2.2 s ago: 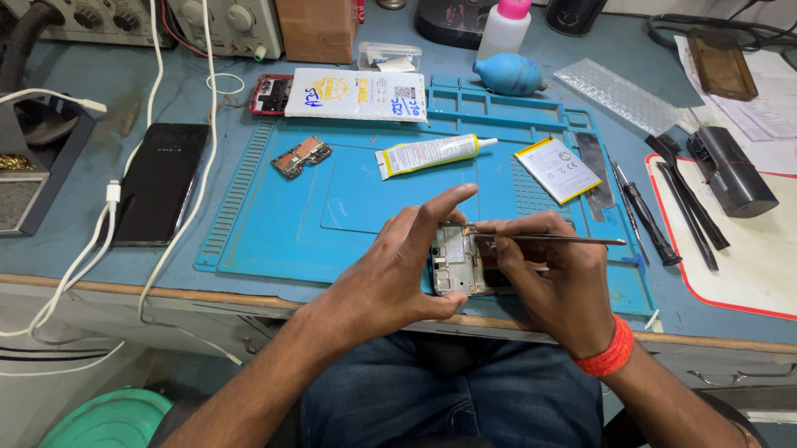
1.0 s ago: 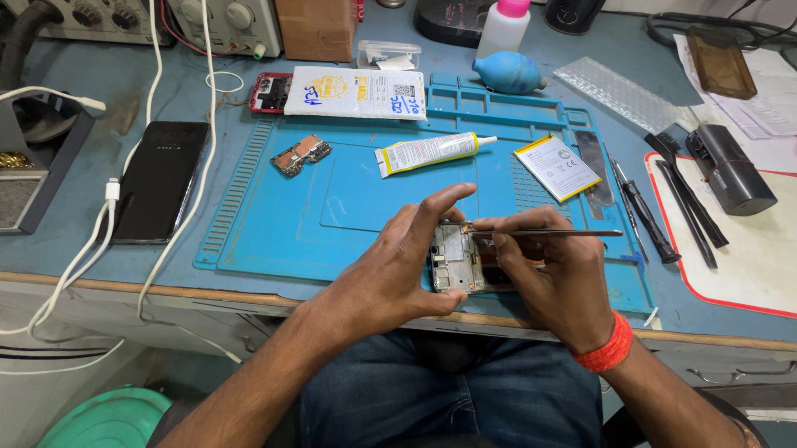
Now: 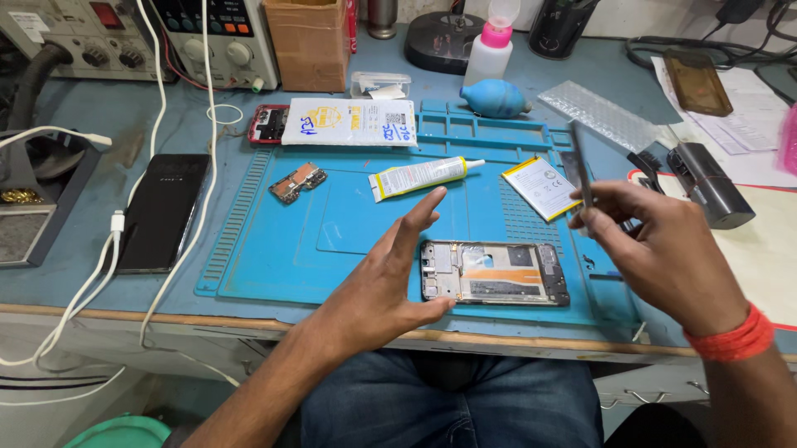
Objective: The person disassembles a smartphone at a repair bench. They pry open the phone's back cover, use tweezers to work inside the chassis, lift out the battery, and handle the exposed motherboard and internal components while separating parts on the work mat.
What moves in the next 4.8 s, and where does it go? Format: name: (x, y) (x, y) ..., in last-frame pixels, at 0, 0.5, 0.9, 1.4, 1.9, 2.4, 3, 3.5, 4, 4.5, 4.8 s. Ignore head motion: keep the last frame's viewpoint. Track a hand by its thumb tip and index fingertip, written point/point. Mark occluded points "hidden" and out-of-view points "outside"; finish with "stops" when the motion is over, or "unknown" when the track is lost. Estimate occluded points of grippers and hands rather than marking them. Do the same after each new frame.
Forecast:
metal tweezers: (583, 177) (561, 236) (542, 229) stops
phone motherboard with copper shielding: (298, 183) (298, 183) (298, 183) (288, 173) (339, 182) (364, 214) (357, 219) stops
flat white box with blue handwriting: (350, 122) (350, 122) (350, 122) (350, 122) (350, 122) (350, 122) (350, 122) (350, 122) (356, 126) (370, 123) (370, 120)
left hand: (451, 306)/(440, 191) (354, 212)/(352, 179) (300, 212)/(274, 157) (273, 180)/(269, 173) (312, 179)/(320, 177) (337, 208)/(339, 209) (334, 210)/(333, 210) (329, 197)/(328, 190) (288, 130)/(278, 113) (303, 129)/(281, 98) (276, 119)/(267, 90)
right hand: (591, 215)/(586, 199) (573, 254)/(583, 248) (555, 253)/(573, 246) (563, 240)/(580, 214) (549, 237)/(552, 216) (536, 247)/(541, 227) stops

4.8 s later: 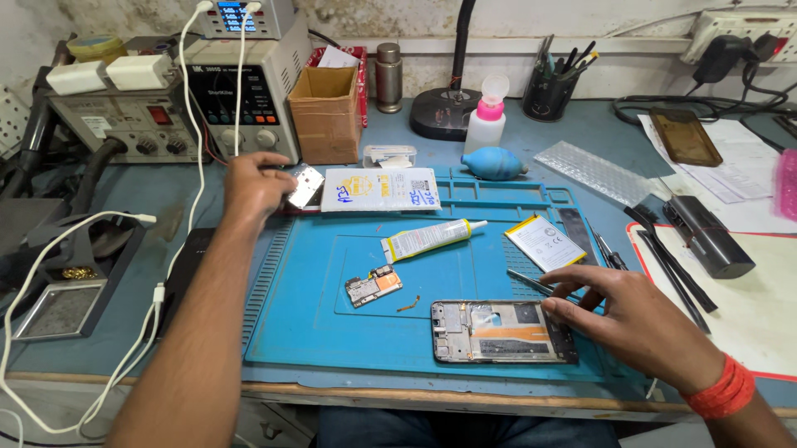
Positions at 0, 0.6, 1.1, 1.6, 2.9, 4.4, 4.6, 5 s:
silver metal cover plate: (305, 187) (408, 237) (495, 292) (508, 275) (527, 285) (515, 286) (515, 286) (508, 276)
left hand: (296, 185)/(289, 160) (396, 275)/(392, 264) (477, 347)/(481, 345) (495, 284)/(492, 281) (529, 322)/(518, 309) (514, 300)/(520, 294) (515, 303)/(518, 294) (507, 286)/(512, 280)
right hand: (545, 304)/(544, 278) (537, 302)/(535, 277) (529, 313)/(518, 276) (533, 289)/(549, 259) (534, 291)/(535, 277) (523, 324)/(529, 307) (525, 328)/(532, 312) (525, 314)/(518, 288)

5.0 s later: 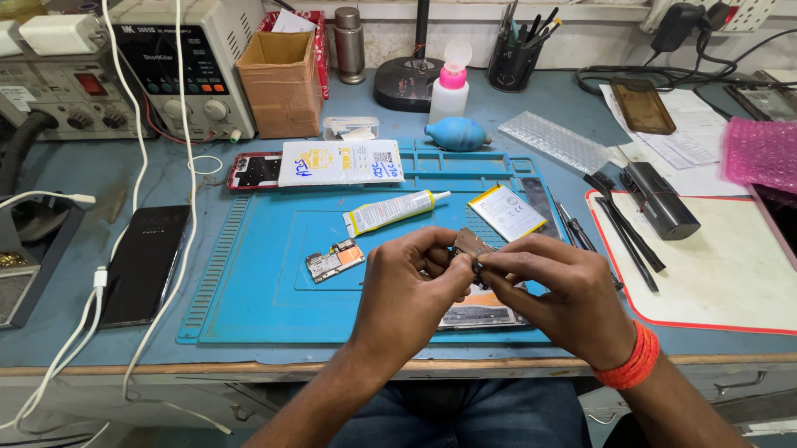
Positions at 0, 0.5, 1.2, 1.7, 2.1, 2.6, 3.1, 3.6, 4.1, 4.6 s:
silver metal cover plate: (472, 246) (477, 254) (473, 253) (467, 247) (460, 251) (470, 253) (471, 256) (476, 262) (460, 260) (266, 221)
tiny camera module: hidden hidden hidden (477, 269) (478, 275) hidden hidden hidden (494, 274) (484, 266)
left hand: (471, 256)/(476, 250) (477, 267)/(482, 258) (472, 271)/(476, 255) (463, 259)/(470, 245) (458, 259)/(456, 219) (468, 263)/(466, 223) (473, 269)/(472, 230) (478, 279)/(482, 237) (450, 259)/(456, 222) (257, 211)/(255, 182)
right hand: (489, 283)/(482, 258) (490, 287)/(487, 273) (485, 286)/(488, 277) (490, 274)/(492, 263) (472, 296)/(475, 260) (484, 285)/(477, 265) (486, 292)/(478, 271) (486, 296)/(490, 279) (503, 270)/(494, 260) (501, 268)/(487, 255)

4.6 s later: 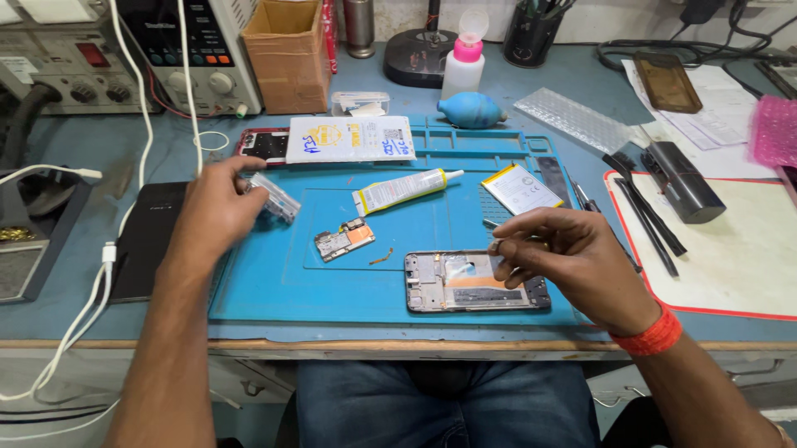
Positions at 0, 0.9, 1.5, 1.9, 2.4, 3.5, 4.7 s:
phone motherboard with copper shielding: (344, 239) (346, 235) (420, 244) (459, 233) (475, 204) (503, 208) (483, 223)
tiny camera module: (496, 248) (496, 242) (499, 242) (506, 231) (517, 227) (509, 241) (500, 238)
left hand: (265, 189)/(262, 160) (334, 252)/(321, 231) (415, 223)/(426, 187) (452, 228)/(456, 202) (458, 241)/(465, 232) (471, 229)/(440, 162) (499, 247)/(496, 227)
right hand: (513, 250)/(498, 237) (508, 253)/(498, 234) (510, 253)/(497, 230) (517, 242)/(508, 221) (523, 240)/(514, 216) (516, 256)/(513, 230) (513, 258)/(514, 233)

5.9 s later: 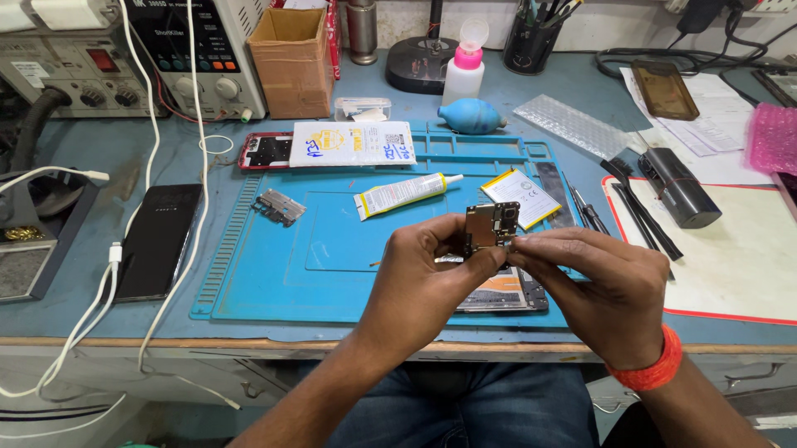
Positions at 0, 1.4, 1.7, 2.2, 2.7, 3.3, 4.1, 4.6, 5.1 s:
left hand: (503, 256)/(505, 238) (500, 260)/(501, 243) (499, 260)/(497, 247) (500, 257)/(504, 239) (503, 258)/(505, 233) (502, 260)/(507, 230) (511, 271)/(511, 238) (507, 263)/(510, 234) (503, 258)/(504, 238)

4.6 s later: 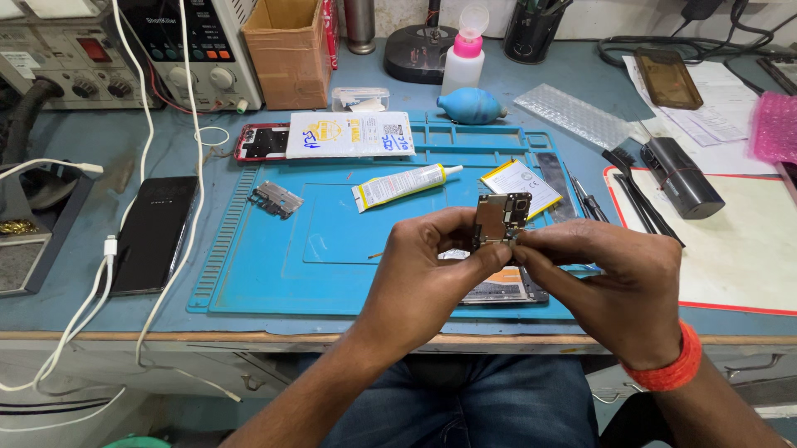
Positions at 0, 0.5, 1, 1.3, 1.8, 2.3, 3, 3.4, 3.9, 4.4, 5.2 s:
phone motherboard with copper shielding: (502, 221) (497, 223) (495, 228) (488, 233) (487, 226) (468, 210) (462, 212) (475, 216) (502, 214) (518, 233) (517, 244)
tiny camera module: (512, 241) (510, 241) (508, 243) (504, 245) (506, 242) (484, 233) (482, 225) (494, 214) (516, 197) (534, 220) (535, 229)
left hand: (507, 255)/(510, 226) (503, 250)/(504, 230) (501, 248)/(501, 233) (498, 250)/(501, 236) (497, 246)/(500, 229) (481, 233)/(476, 232) (466, 229)/(467, 214) (478, 232)/(475, 209) (475, 229)/(476, 226) (492, 248)/(490, 248) (491, 249)/(506, 224)
right hand: (524, 253)/(525, 231) (522, 255)/(526, 231) (520, 256)/(524, 231) (515, 256)/(523, 236) (517, 255)/(521, 233) (529, 242)/(533, 224) (519, 250)/(516, 233) (515, 251)/(505, 253) (544, 224)/(532, 222) (540, 232)/(528, 237) (540, 239)/(532, 252)

